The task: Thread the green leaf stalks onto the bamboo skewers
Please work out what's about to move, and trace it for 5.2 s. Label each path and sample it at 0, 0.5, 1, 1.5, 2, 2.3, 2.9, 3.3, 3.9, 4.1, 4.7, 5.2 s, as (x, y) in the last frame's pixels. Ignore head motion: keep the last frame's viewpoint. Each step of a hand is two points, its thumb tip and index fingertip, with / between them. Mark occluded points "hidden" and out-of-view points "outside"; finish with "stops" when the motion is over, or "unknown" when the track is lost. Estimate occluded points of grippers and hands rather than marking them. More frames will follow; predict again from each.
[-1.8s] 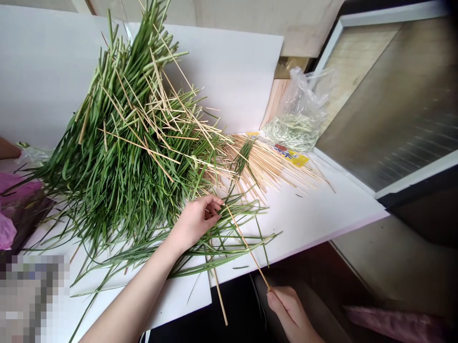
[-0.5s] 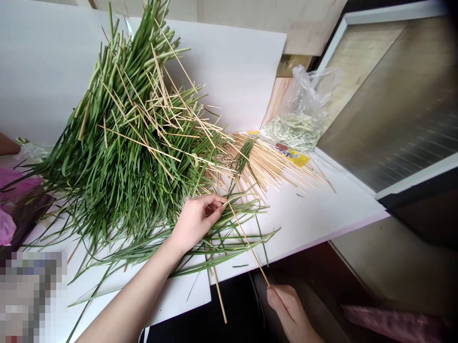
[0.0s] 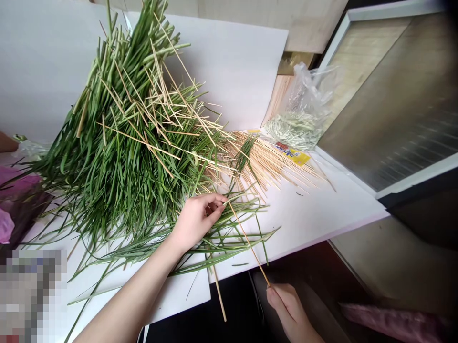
green leaf stalk: (166, 235) (166, 235) (167, 235) (175, 240) hidden hidden hidden hidden hidden hidden hidden hidden
left hand: (223, 207)/(228, 204) (224, 206)/(228, 205) (223, 207)/(228, 208) (235, 224)/(242, 226) (234, 223)/(238, 222) (228, 221)/(227, 220) (224, 206)/(229, 202) stops

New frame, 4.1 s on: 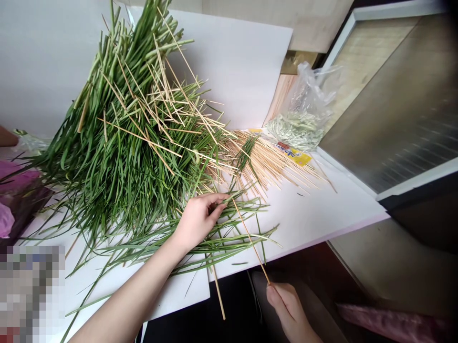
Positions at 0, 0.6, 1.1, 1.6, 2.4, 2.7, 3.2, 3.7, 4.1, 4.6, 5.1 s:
green leaf stalk: (170, 230) (170, 230) (170, 230) (171, 230) (171, 235) (178, 238) hidden hidden hidden hidden hidden
left hand: (224, 204)/(231, 199) (224, 204)/(232, 200) (224, 204)/(233, 200) (225, 206)/(233, 204) (231, 217)/(241, 217) (238, 230)/(250, 233) (236, 221)/(236, 224) (226, 218)/(224, 216) (225, 218)/(227, 212) (234, 221)/(234, 218) (231, 212)/(230, 211)

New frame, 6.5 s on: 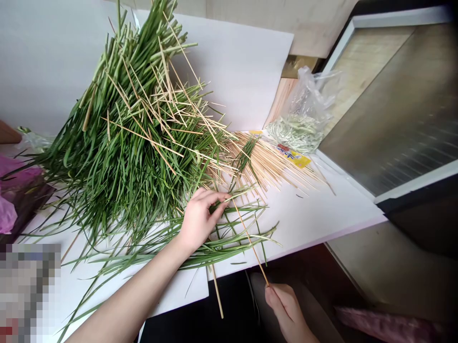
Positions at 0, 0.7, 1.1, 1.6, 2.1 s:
green leaf stalk: (176, 230) (176, 230) (185, 240) hidden hidden
left hand: (227, 203)/(231, 200) (229, 204)/(231, 205) (239, 222)/(245, 224) (237, 220)/(246, 217) (222, 202)/(221, 204)

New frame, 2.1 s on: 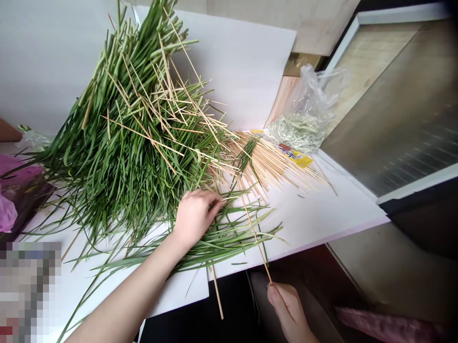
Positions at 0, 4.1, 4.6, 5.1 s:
green leaf stalk: (174, 227) (185, 220) hidden hidden
left hand: (222, 202)/(221, 203) (236, 207)/(242, 205) (176, 167)/(187, 165) (136, 169)/(154, 164)

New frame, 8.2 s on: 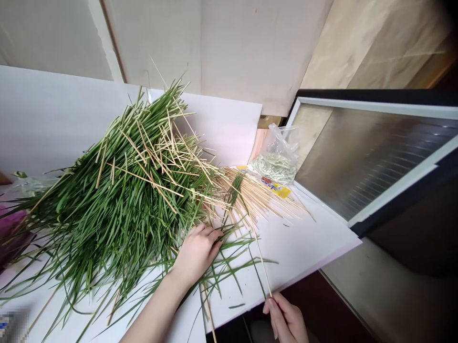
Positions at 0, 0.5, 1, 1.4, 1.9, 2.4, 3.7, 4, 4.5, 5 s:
bamboo skewer: (263, 264) (271, 256) (258, 270) (258, 270) (257, 270) (241, 274) stops
green leaf stalk: hidden hidden hidden hidden (184, 275) (200, 263) (196, 281) stops
left hand: (222, 241)/(225, 237) (221, 243)/(222, 241) (233, 251)/(241, 235) (232, 251)/(236, 245) (231, 250)/(232, 250) (216, 229)/(219, 219) (224, 232)/(228, 230) (224, 232)/(227, 230) (223, 233)/(229, 231) (224, 234)/(229, 236)
right hand: (271, 297)/(265, 318) (277, 297)/(275, 325) (266, 309)/(268, 342) (267, 308)/(271, 341) (265, 311)/outside (257, 319)/outside (256, 318)/outside (256, 319)/outside stops

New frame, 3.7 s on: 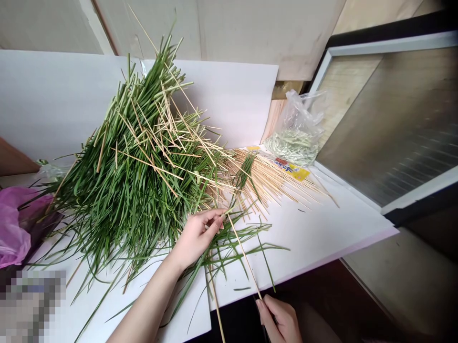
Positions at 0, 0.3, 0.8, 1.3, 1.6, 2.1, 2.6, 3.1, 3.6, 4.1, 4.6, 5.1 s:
bamboo skewer: (245, 256) (245, 256) (246, 256) (245, 257) (246, 255) (260, 253) (264, 253) (264, 252) (265, 252) stops
green leaf stalk: (196, 264) (197, 265) (195, 265) (195, 266) (194, 270) (204, 284) (214, 276) (214, 276) (216, 275) (218, 277) (220, 284) (221, 289)
green leaf stalk: hidden hidden hidden hidden hidden hidden hidden (204, 251) (213, 244) (207, 245) (190, 256) (186, 256)
left hand: (226, 217)/(232, 215) (226, 217)/(231, 214) (225, 218)/(233, 216) (226, 219)/(233, 221) (230, 226)/(237, 228) (248, 257)/(255, 259) (234, 240)/(236, 241) (233, 242)/(236, 241) (233, 227)/(230, 228) (224, 222)/(221, 224) (245, 240)/(249, 228) (237, 243)/(243, 240)
right hand: (260, 299)/(273, 325) (260, 299)/(272, 328) (261, 298)/(272, 327) (261, 299)/(271, 329) (261, 299)/(272, 326) (268, 297)/(278, 326) (271, 296)/(278, 328) stops

